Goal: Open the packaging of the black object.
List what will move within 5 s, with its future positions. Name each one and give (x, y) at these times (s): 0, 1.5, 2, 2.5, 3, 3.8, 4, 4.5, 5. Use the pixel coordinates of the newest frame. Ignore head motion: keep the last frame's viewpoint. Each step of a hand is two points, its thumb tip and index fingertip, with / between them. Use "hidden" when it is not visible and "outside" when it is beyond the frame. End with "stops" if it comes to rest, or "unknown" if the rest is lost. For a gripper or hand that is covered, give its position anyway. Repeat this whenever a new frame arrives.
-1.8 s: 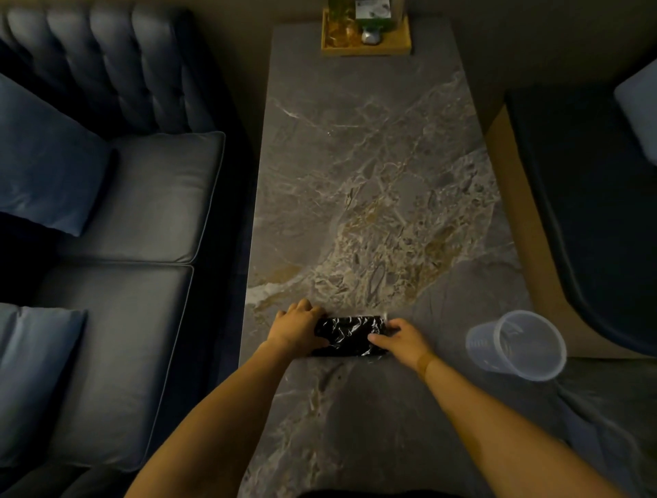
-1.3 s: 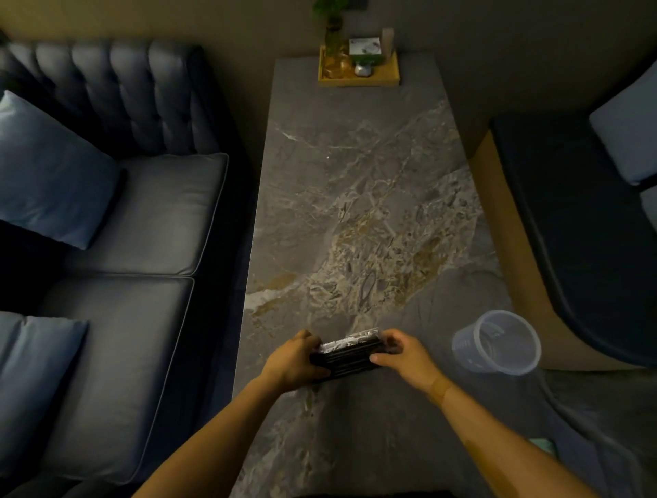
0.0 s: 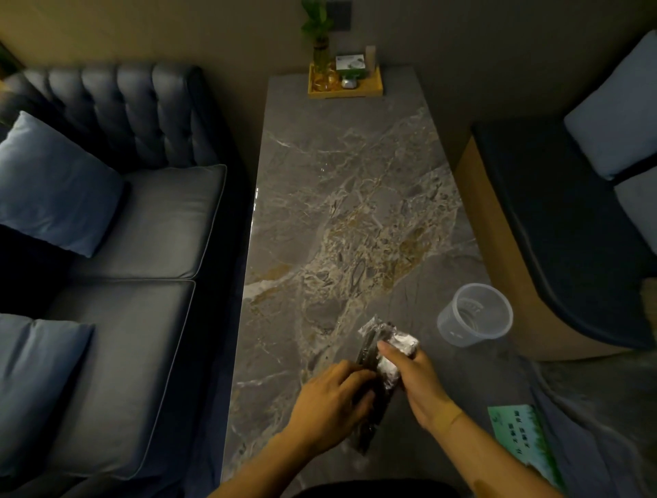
bundle of black straws: (374, 390) (395, 411) (365, 393) (364, 380) (355, 353) (350, 360) (347, 362) (344, 362) (375, 388)
clear plastic wrapper: (380, 375) (392, 396) (369, 380) (368, 370) (363, 347) (359, 346) (356, 349) (358, 355) (386, 387)
left hand: (373, 394)/(375, 370) (360, 332)/(362, 330) (366, 339)/(368, 335) (366, 329)/(372, 319) (342, 312)/(343, 310) (336, 317)/(339, 319) (334, 317)/(337, 319) (339, 310)/(343, 313) (367, 313)/(372, 311)
right hand: (378, 347)/(376, 338) (374, 399)/(365, 351) (358, 332)/(377, 311) (379, 331)/(377, 306) (396, 308)/(391, 309) (378, 291)/(374, 287) (377, 316)/(376, 301) (381, 335)/(391, 334) (400, 350)/(409, 347)

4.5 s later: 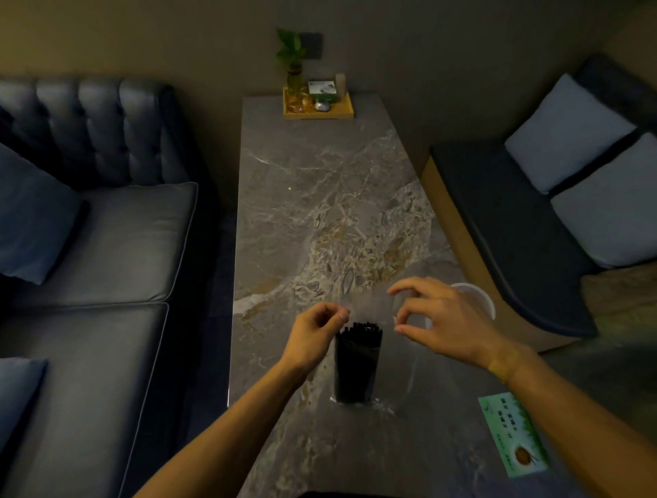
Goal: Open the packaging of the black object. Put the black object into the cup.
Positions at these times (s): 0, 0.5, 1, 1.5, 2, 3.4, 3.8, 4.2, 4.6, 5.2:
bundle of black straws: (356, 362) (377, 377) (418, 330) (416, 303) (381, 309) (380, 284) (406, 287) (409, 287) (421, 279) (466, 301)
clear plastic wrapper: (370, 354) (405, 379) (474, 361) (467, 302) (434, 304) (445, 282) (460, 282) (462, 281) (481, 272) (497, 257)
left hand: (345, 313)/(349, 316) (373, 314)/(377, 312) (390, 380)/(389, 367) (380, 362)/(383, 357) (351, 335)/(352, 328) (388, 273)/(391, 265) (409, 259)/(414, 255) (411, 252)/(418, 246) (455, 230)/(463, 227) (492, 207)/(500, 203)
right hand: (395, 331)/(402, 329) (417, 341)/(423, 339) (462, 301)/(460, 294) (506, 240)/(502, 237) (507, 261)/(502, 258) (503, 271)/(496, 269) (504, 276)/(501, 275) (501, 275)/(501, 274) (512, 279)/(511, 277) (519, 285)/(520, 283)

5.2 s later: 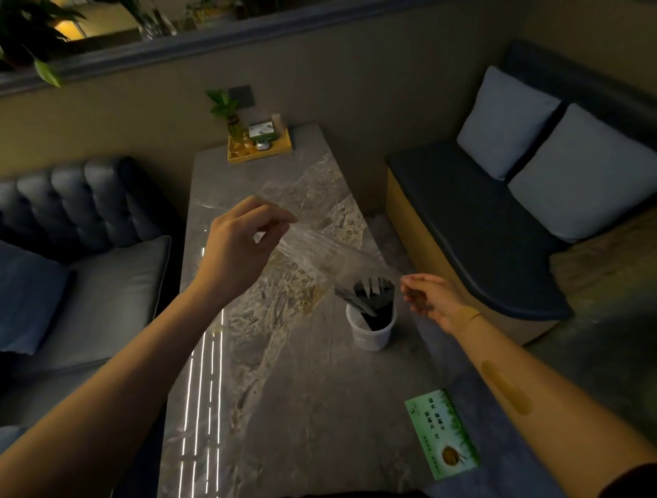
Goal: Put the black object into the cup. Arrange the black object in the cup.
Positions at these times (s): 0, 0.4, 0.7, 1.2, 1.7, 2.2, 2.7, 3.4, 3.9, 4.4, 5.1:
clear plastic wrapper: (337, 263) (336, 255) (302, 258) (220, 310) (245, 418) (268, 423) (267, 424) (230, 407) (239, 393) stops
left hand: (284, 223)/(291, 219) (275, 211)/(282, 205) (222, 220)/(229, 211) (109, 349)/(109, 338) (191, 482)/(187, 472) (215, 489)/(216, 480) (214, 465)/(203, 454) (182, 445)/(178, 446) (211, 414)/(203, 405) (331, 351)/(318, 331) (375, 299)/(352, 273)
right hand: (403, 282)/(401, 280) (405, 280)/(402, 280) (388, 269)/(386, 268) (313, 291)/(313, 290) (326, 390)/(324, 383) (344, 405)/(345, 390) (343, 417)/(350, 410) (302, 387)/(302, 383) (340, 391)/(343, 379) (400, 341)/(407, 319) (360, 323)/(363, 287)

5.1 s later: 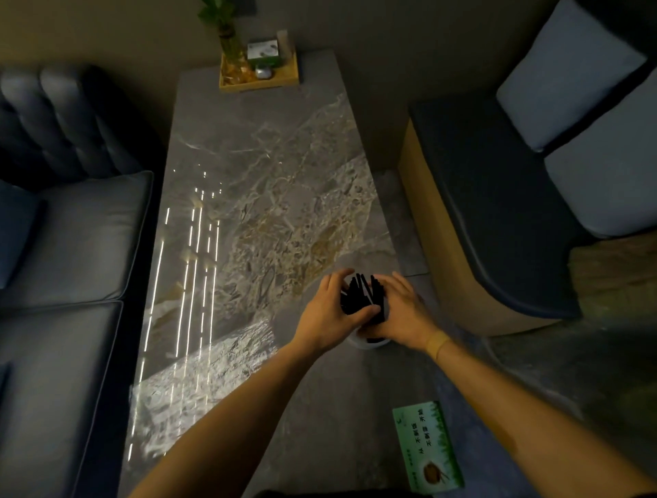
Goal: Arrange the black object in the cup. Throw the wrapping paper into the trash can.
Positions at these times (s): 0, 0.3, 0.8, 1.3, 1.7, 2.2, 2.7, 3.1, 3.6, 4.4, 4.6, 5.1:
bundle of black straws: (363, 298) (370, 299) (374, 302) (364, 308) (361, 311) (364, 312) (361, 312) (366, 318) stops
left hand: (378, 308)/(354, 268) (391, 302)/(372, 280) (393, 298)/(374, 288) (377, 319)/(367, 285) (382, 325)/(355, 274) (386, 313)/(363, 275) (377, 323)/(351, 274) (384, 341)/(356, 282) (383, 340)/(355, 282) (252, 439)/(249, 408) (199, 448)/(201, 414) (142, 411)/(138, 372)
right hand: (356, 331)/(365, 281) (360, 319)/(368, 281) (363, 318)/(372, 284) (359, 325)/(369, 292) (356, 325)/(362, 292) (356, 318)/(360, 293) (354, 332)/(364, 295) (352, 340)/(366, 290) (355, 343)/(371, 283) (362, 405)/(365, 388) (315, 410)/(323, 389) (265, 399)/(291, 358)

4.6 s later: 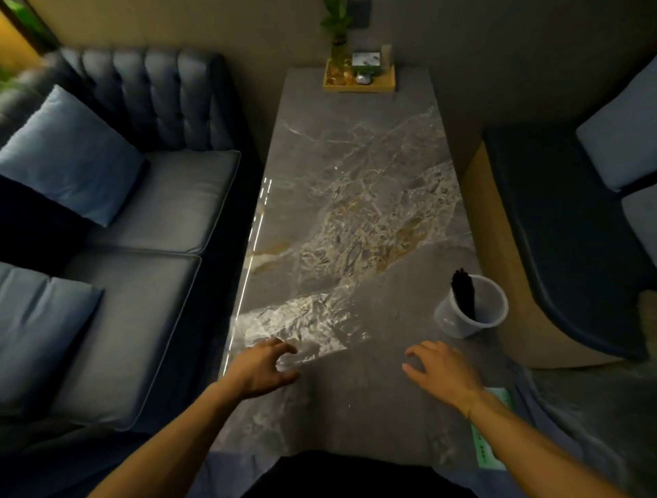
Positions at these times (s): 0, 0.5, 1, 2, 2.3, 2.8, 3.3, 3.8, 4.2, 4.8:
clear plastic wrapper: (300, 327) (300, 327) (304, 342) (377, 389) (456, 466) outside outside outside outside hidden
left hand: (299, 371)/(296, 348) (247, 335)/(240, 305) (266, 329)/(264, 318) (345, 379)/(347, 374) (424, 446)/(423, 450) outside outside outside outside unknown
right hand: (403, 363)/(406, 350) (351, 349)/(373, 322) (357, 335)/(365, 332) (392, 414)/(398, 404) outside outside outside outside unknown

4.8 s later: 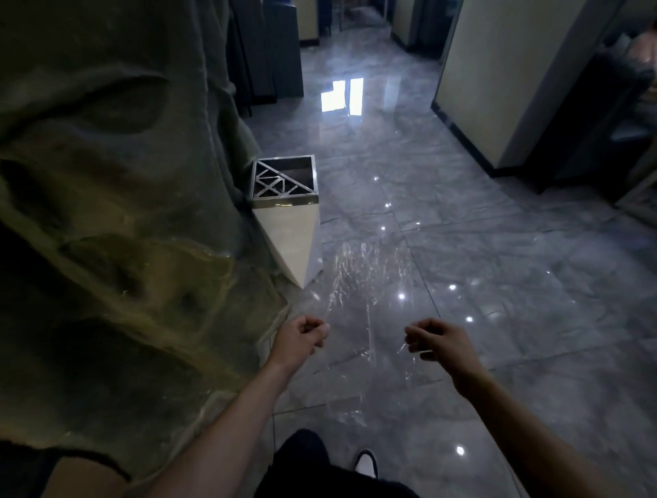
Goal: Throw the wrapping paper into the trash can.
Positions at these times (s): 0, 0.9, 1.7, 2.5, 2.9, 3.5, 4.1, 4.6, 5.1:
clear plastic wrapper: (366, 329) (358, 207) (390, 136) (339, 115) (311, 132) (315, 142) (307, 137) (307, 151) (312, 157)
left hand: (327, 328)/(325, 328) (331, 206)/(331, 205) (367, 139)/(367, 138) (320, 126)/(320, 126) (299, 146)/(297, 147) (315, 153)/(312, 154) (312, 160)/(313, 150) (311, 171)/(306, 174) (322, 159)/(308, 162)
right hand: (407, 328)/(406, 332) (389, 201)/(386, 205) (414, 131)/(412, 132) (349, 102)/(349, 105) (313, 117)/(313, 119) (304, 129)/(306, 132) (311, 120)/(294, 121) (302, 133)/(302, 136) (307, 147)/(308, 152)

